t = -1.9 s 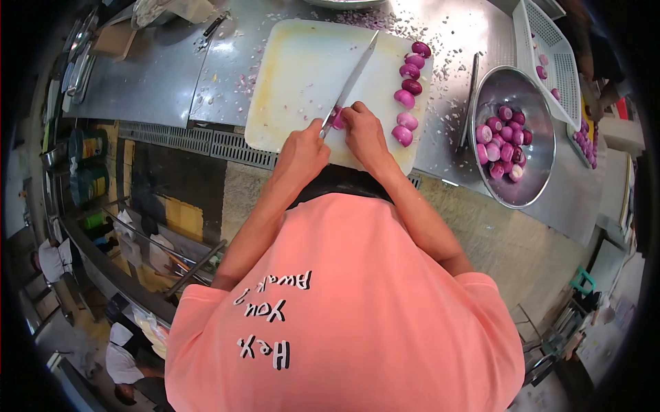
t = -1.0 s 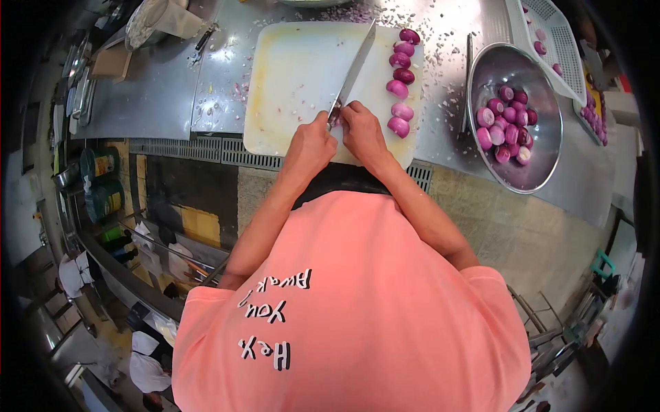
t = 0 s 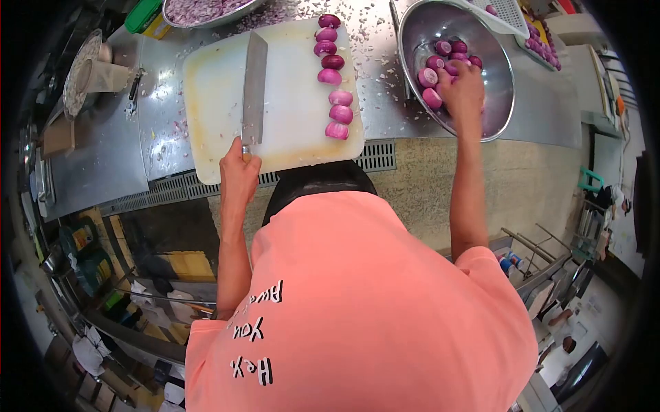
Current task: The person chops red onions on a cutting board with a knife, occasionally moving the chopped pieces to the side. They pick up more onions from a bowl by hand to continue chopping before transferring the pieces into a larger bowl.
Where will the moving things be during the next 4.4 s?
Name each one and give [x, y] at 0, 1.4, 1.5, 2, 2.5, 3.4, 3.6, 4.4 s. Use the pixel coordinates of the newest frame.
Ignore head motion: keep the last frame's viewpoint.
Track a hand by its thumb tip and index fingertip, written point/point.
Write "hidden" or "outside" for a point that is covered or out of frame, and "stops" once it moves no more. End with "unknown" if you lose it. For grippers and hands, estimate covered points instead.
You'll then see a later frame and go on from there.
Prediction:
large steel knife: [254, 91] [273, 101] [280, 79] [257, 86] [271, 72] [277, 73] [233, 85] [226, 109]
peeled red onion piece: hidden [280, 101] [280, 100] [269, 126] [272, 126] [273, 125] [270, 121] [305, 27]
red onion half: hidden hidden hidden [257, 102] [257, 102] [257, 102] [257, 102] [274, 110]
left hand: [253, 154]/[253, 137] [263, 173]/[256, 162] [270, 143]/[263, 134] [255, 157]/[248, 144] [266, 138]/[258, 127] [267, 137]/[261, 127] [238, 154]/[234, 141] [233, 168]/[229, 162]
right hand: [441, 71]/[450, 62] [289, 94]/[285, 91] [289, 98]/[283, 92] [277, 122]/[271, 117] [278, 121]/[274, 119] [283, 120]/[281, 116] [271, 119]/[270, 109] [277, 112]/[273, 99]

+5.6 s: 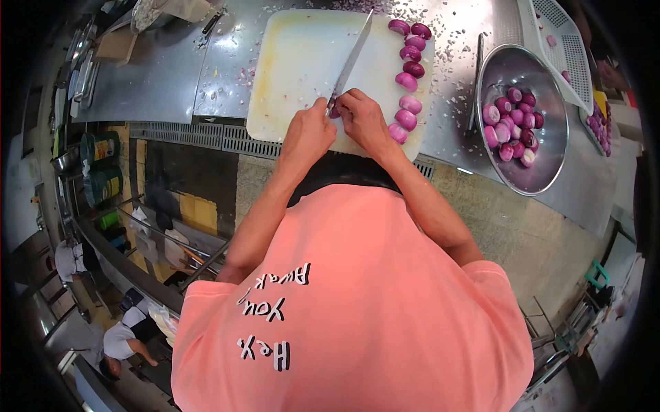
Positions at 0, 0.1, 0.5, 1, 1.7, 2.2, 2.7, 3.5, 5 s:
large steel knife: [352, 60] [350, 63] [358, 59] [314, 64] [313, 60] [314, 58] [315, 58] [353, 57] [260, 58]
red onion half: [334, 110] [335, 109] [338, 108] [362, 77] [392, 39] stops
peeled red onion piece: hidden hidden hidden hidden hidden hidden [342, 81] [346, 80] [301, 110]
left hand: [331, 121]/[324, 113] [326, 128]/[320, 120] [333, 119]/[326, 111] [303, 125]/[302, 114] [298, 121]/[301, 106] [296, 119]/[297, 102] [298, 118]/[297, 104] [322, 113]/[321, 98] [265, 118]/[262, 107]
right hand: [345, 107]/[342, 104] [345, 105]/[342, 103] [347, 107]/[345, 105] [354, 72]/[351, 68] [524, 108]/[526, 105] [492, 113]/[496, 100] [345, 87]/[341, 61] [393, 76]/[385, 63] [304, 116]/[299, 98]

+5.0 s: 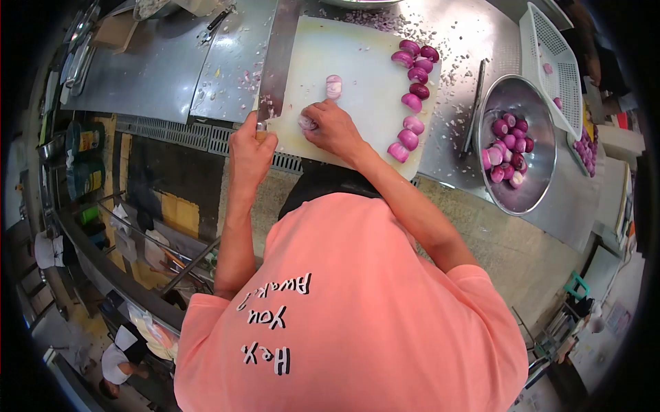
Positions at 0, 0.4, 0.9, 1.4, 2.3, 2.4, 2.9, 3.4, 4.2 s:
large steel knife: [275, 64] [326, 73] [354, 78] [369, 68] [376, 70] [375, 71] [315, 72] [294, 81] [355, 71]
peeled red onion piece: [307, 122] [361, 103] [352, 115] [353, 118] [355, 117] [355, 118] [376, 91] [396, 68] [396, 68]
red onion half: [333, 87] [333, 87] [333, 87] [333, 87] [333, 87] [333, 87] [333, 87] [333, 87] [343, 124]
left hand: [274, 128]/[271, 115] [299, 145]/[294, 138] [327, 142]/[321, 135] [346, 130]/[339, 120] [351, 132]/[345, 120] [352, 120]/[348, 108] [306, 142]/[303, 130] [292, 148]/[291, 134] [335, 129]/[328, 121]
right hand: [309, 128]/[307, 109] [359, 111]/[362, 94] [361, 113]/[356, 104] [363, 111]/[356, 106] [366, 116]/[364, 113] [366, 114]/[365, 113] [361, 92]/[361, 84] [329, 94]/[328, 83] [353, 120]/[346, 113]

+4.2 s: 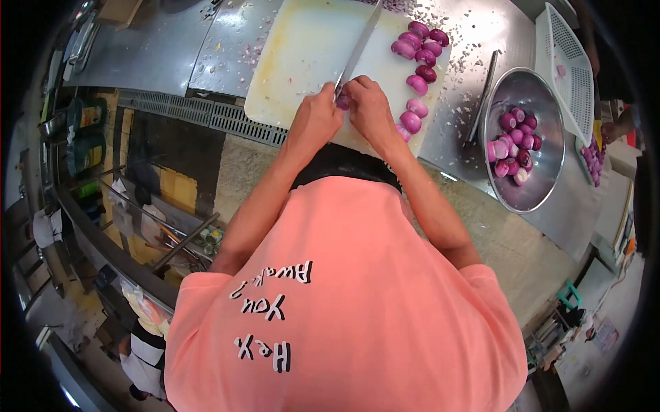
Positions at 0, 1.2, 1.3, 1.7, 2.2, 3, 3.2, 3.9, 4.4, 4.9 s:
large steel knife: [359, 47] [370, 54] [374, 50] [316, 46] [312, 49] [309, 65] [316, 65] [324, 57] [344, 44] [345, 55]
red onion half: [343, 101] [348, 100] [350, 99] [374, 82] [403, 63] stops
peeled red onion piece: hidden hidden hidden hidden hidden [343, 77] [339, 75] [333, 88] [327, 100] [324, 109]
left hand: [333, 105]/[327, 97] [344, 114]/[338, 104] [345, 104]/[340, 93] [302, 107]/[301, 92] [297, 110]/[299, 94] [288, 127]/[289, 116] [285, 133]/[279, 128] [295, 115]/[290, 106] [318, 104]/[313, 91] [313, 118]/[308, 106]
right hand: [353, 97]/[347, 90] [359, 100]/[357, 96] [362, 100]/[359, 96] [346, 89]/[347, 82] [500, 134]/[507, 141] [344, 89]/[342, 59] [347, 82]/[344, 62] [333, 95]/[328, 80] [335, 98]/[330, 94] [342, 98]/[336, 94]

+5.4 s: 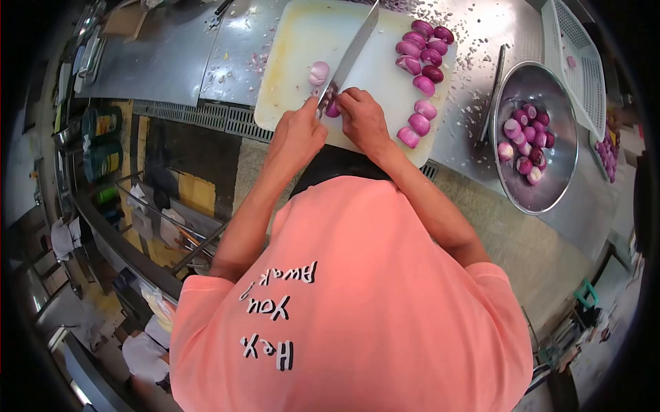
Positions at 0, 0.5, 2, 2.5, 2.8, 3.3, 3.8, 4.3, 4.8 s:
large steel knife: [350, 57] [363, 59] [323, 68] [340, 57] [345, 52] [356, 50] [334, 49] [302, 51] [302, 49]
peeled red onion piece: [333, 107] [338, 104] [399, 76] stops
red onion half: [318, 73] [318, 73] [332, 105] [333, 105] [335, 104] [339, 103] [335, 100] [372, 97] [407, 96]
left hand: [319, 122]/[314, 110] [335, 119]/[331, 105] [301, 133]/[297, 126] [320, 120]/[314, 111] [325, 115]/[318, 103] [334, 111]/[328, 98] [312, 109]/[313, 92] [291, 111]/[291, 98] [289, 111]/[290, 95]
right hand: [345, 106]/[342, 103] [348, 108]/[346, 106] [340, 105]/[335, 97] [344, 99]/[338, 94] [345, 100]/[341, 97] [348, 103]/[344, 99] [338, 97]/[341, 92] [410, 104]/[399, 90] [510, 126]/[514, 114]

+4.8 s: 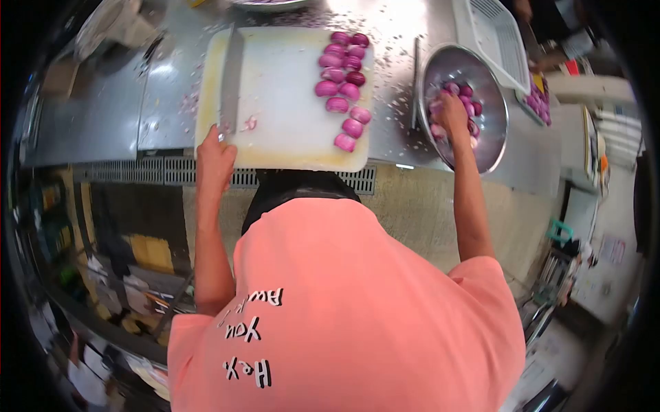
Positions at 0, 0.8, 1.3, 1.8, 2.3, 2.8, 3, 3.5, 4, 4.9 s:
large steel knife: [231, 80] [240, 91] [276, 78] [257, 96] [276, 75] [277, 76] [283, 73] [227, 89] [230, 91] [279, 78]
peeled red onion piece: hidden [272, 103] [272, 105] [263, 129] [269, 129] [270, 128] [275, 126] [298, 124] [322, 122] [322, 122]
red onion half: hidden hidden hidden [254, 104] [254, 104] [254, 104] [254, 104] [254, 104] [270, 119] [272, 135]
left hand: [228, 144]/[226, 128] [231, 161]/[224, 155] [264, 141]/[255, 133] [244, 163]/[236, 158] [264, 142]/[258, 132] [266, 142]/[258, 132] [270, 132]/[264, 121] [229, 151]/[227, 139] [228, 152]/[221, 147] [263, 144]/[257, 127]
right hand: [436, 107]/[438, 96] [279, 110]/[276, 88] [282, 99]/[277, 95] [276, 127]/[269, 121] [278, 125]/[274, 120] [278, 125]/[275, 121] [280, 126]/[278, 121] [315, 132]/[306, 125] [272, 121]/[270, 107] [281, 131]/[274, 127]

